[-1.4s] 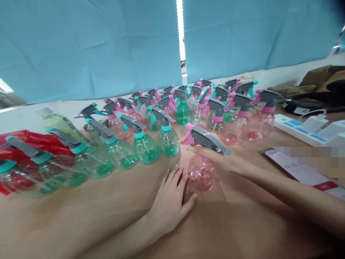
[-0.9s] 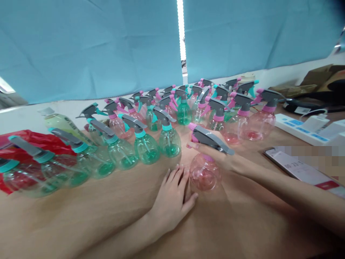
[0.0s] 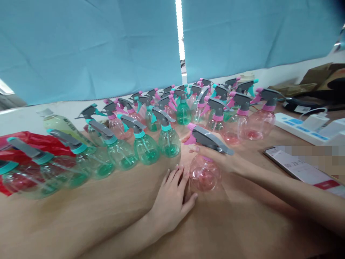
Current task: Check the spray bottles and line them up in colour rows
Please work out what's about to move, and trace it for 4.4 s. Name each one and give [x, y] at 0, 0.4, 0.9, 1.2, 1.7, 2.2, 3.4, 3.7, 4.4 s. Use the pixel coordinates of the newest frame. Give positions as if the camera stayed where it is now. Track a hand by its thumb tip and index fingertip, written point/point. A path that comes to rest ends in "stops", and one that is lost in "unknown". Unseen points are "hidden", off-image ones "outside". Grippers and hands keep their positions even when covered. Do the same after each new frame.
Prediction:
right hand: [191, 148]/[196, 147] [191, 149]/[192, 147] [190, 148]/[193, 147] [191, 147]/[194, 148] [191, 146]/[192, 148] [192, 146]/[203, 149] [190, 151]/[192, 147] [190, 150]/[193, 147] [190, 149]/[195, 149]

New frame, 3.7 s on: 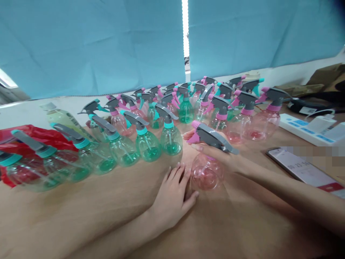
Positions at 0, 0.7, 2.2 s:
right hand: [193, 147]/[196, 145] [193, 147]/[198, 147] [193, 147]/[189, 140]

